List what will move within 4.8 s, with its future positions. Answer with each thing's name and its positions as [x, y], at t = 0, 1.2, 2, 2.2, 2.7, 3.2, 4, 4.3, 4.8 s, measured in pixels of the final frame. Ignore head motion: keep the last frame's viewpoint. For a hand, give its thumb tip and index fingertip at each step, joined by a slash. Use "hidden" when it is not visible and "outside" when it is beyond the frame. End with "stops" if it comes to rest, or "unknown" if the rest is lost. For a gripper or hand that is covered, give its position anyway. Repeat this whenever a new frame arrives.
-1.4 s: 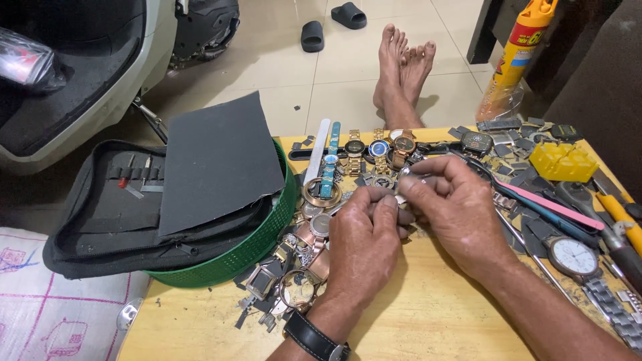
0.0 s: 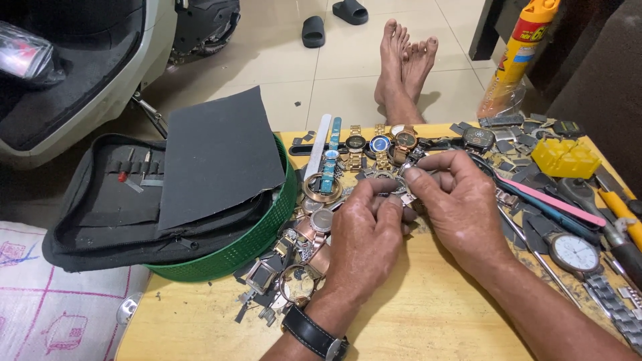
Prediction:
silver metal link watch band: [405, 199] [409, 197] [392, 193] [397, 194] [404, 196] [407, 196] [392, 194] [393, 194] [408, 195]
right hand: [413, 179]/[419, 167] [420, 174]/[421, 164] [404, 188]/[411, 168] [409, 182]/[414, 172] [412, 186]/[417, 160] [416, 181]/[421, 166] [403, 191]/[413, 163] [404, 190]/[414, 164] [422, 177]/[421, 165]

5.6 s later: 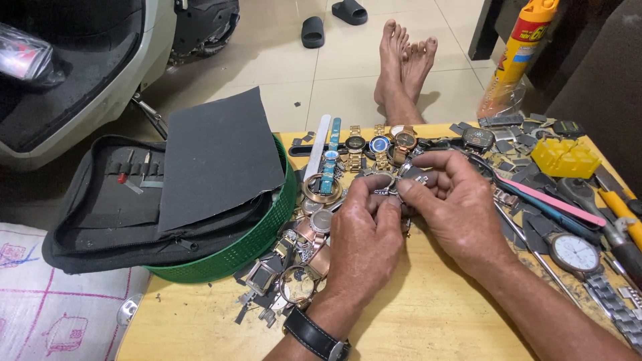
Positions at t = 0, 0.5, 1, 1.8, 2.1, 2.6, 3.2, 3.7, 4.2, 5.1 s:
silver metal link watch band: [387, 193] [397, 194] [405, 195] [398, 196] [403, 197] [399, 195] [397, 195] [407, 195] [387, 188] [382, 174]
left hand: [392, 203]/[387, 179] [397, 204]/[390, 182] [400, 207]/[401, 192] [395, 208]/[395, 185] [396, 209]/[395, 185] [395, 206]/[395, 185] [398, 205]/[398, 190] [405, 209]/[405, 200] [388, 199]/[387, 182] [382, 182]/[373, 163]
right hand: [406, 192]/[416, 161] [408, 185]/[414, 174] [417, 181]/[416, 169] [408, 190]/[412, 166] [414, 186]/[415, 169] [410, 184]/[409, 160] [410, 185]/[416, 162] [422, 174]/[424, 161] [404, 189]/[413, 164] [402, 187]/[401, 180]

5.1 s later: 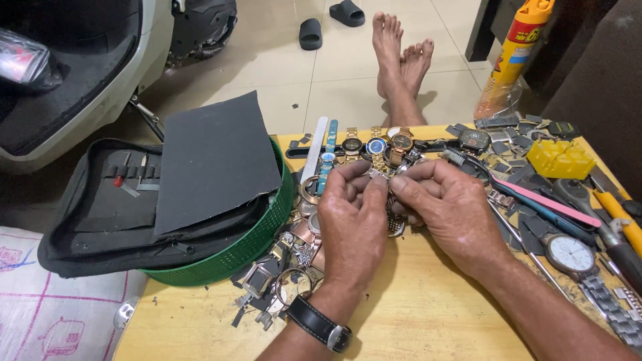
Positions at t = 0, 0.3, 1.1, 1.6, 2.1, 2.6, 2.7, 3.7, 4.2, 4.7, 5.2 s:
silver metal link watch band: [379, 175] [378, 180] [410, 196] [413, 197] [412, 200] [409, 202] [415, 199] [407, 203] stops
left hand: [380, 183]/[371, 164] [379, 183]/[370, 164] [407, 210]/[399, 173] [405, 210]/[401, 179] [403, 212]/[401, 180] [401, 213]/[398, 182] [403, 213]/[402, 182] [402, 214]/[401, 182] [400, 215]/[393, 178] stops
right hand: [399, 188]/[399, 182] [410, 185]/[409, 172] [418, 183]/[419, 171] [420, 180]/[420, 165] [419, 183]/[418, 168] [417, 188]/[421, 163] [422, 179]/[421, 168] [410, 189]/[418, 166] [415, 186]/[413, 168] [415, 189]/[414, 171] [411, 191]/[417, 164]

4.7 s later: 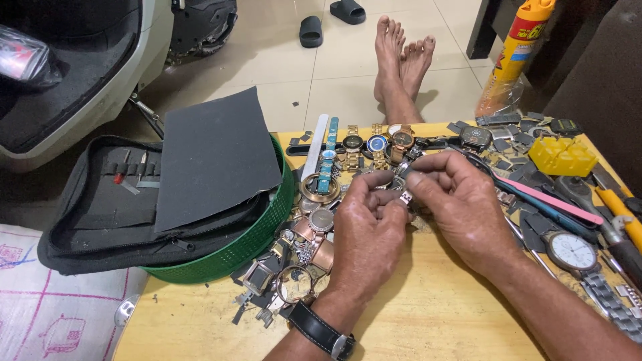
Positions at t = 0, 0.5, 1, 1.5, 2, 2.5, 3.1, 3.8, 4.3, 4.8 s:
right hand: [414, 186]/[413, 168] [411, 188]/[417, 161] [416, 184]/[422, 162] [410, 186]/[418, 163] [415, 183]/[421, 163] [419, 180]/[421, 163] [412, 188]/[421, 159] [410, 191]/[421, 158] [425, 174]/[423, 161] [413, 189]/[417, 162]

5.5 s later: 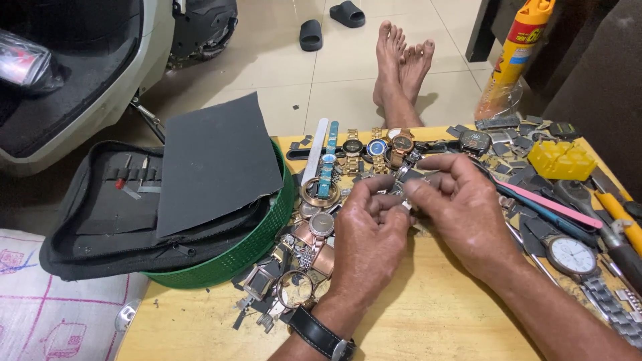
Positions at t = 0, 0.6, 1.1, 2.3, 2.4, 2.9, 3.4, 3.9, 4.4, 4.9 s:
silver metal link watch band: [406, 205] [418, 200] [394, 199] [410, 221] [414, 219] [416, 211] [416, 206] [419, 205] stops
small folded sandpaper piece: [413, 178] [424, 180] [407, 188] [404, 191] [406, 193] [414, 197] [423, 197] [423, 193] [426, 190] [427, 185]
left hand: [400, 215]/[390, 179] [403, 215]/[396, 180] [404, 206]/[390, 179] [397, 205]/[404, 186] [398, 210]/[412, 180] [414, 221]/[397, 170] [412, 216]/[398, 181] [413, 217]/[397, 180] [412, 219]/[400, 181] [411, 215]/[403, 183]
right hand: [413, 193]/[420, 163] [428, 177]/[427, 166] [419, 193]/[415, 173] [413, 197]/[412, 185] [415, 195]/[413, 182] [422, 193]/[420, 171] [427, 190]/[424, 169] [428, 187]/[430, 165] [431, 184]/[436, 165] [435, 181]/[436, 165]

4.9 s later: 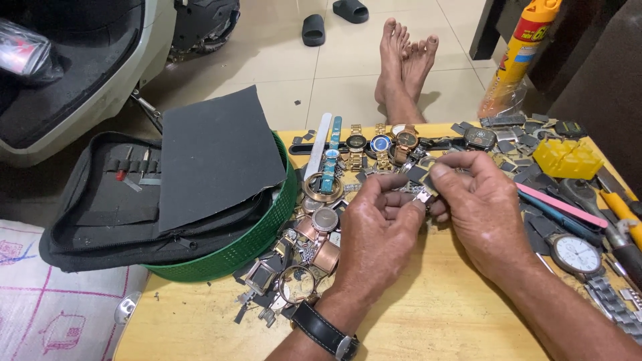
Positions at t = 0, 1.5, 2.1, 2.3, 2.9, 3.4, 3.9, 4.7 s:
small folded sandpaper piece: [430, 182] [447, 180] [394, 217] [385, 223] [412, 193] [410, 193] [416, 191] [418, 192]
round metal watch case: hidden hidden hidden [327, 174] [366, 183] [388, 190] [410, 197] [406, 190]
left hand: [413, 211]/[406, 179] [330, 209]/[316, 196] [338, 210]/[327, 205] [336, 177]/[326, 163] [369, 189]/[364, 168] [348, 198]/[349, 198] [409, 194]/[407, 184] [405, 192]/[401, 173]
right hand: [438, 177]/[439, 162] [454, 172]/[457, 169] [400, 206]/[392, 207] [389, 214]/[385, 211] [418, 188]/[412, 178] [419, 191]/[412, 177] [424, 185]/[409, 175] [426, 181]/[414, 185]

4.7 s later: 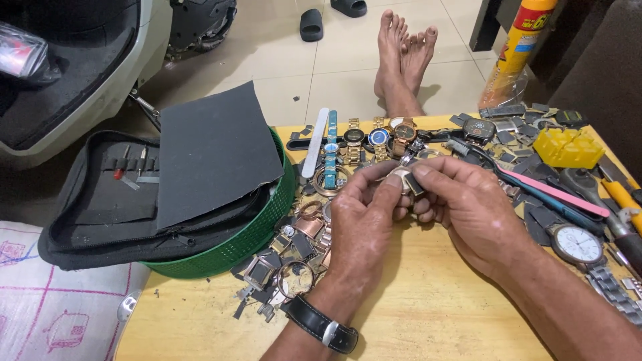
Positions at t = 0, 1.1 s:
left hand: [399, 184]/[395, 165] [406, 192]/[407, 181]

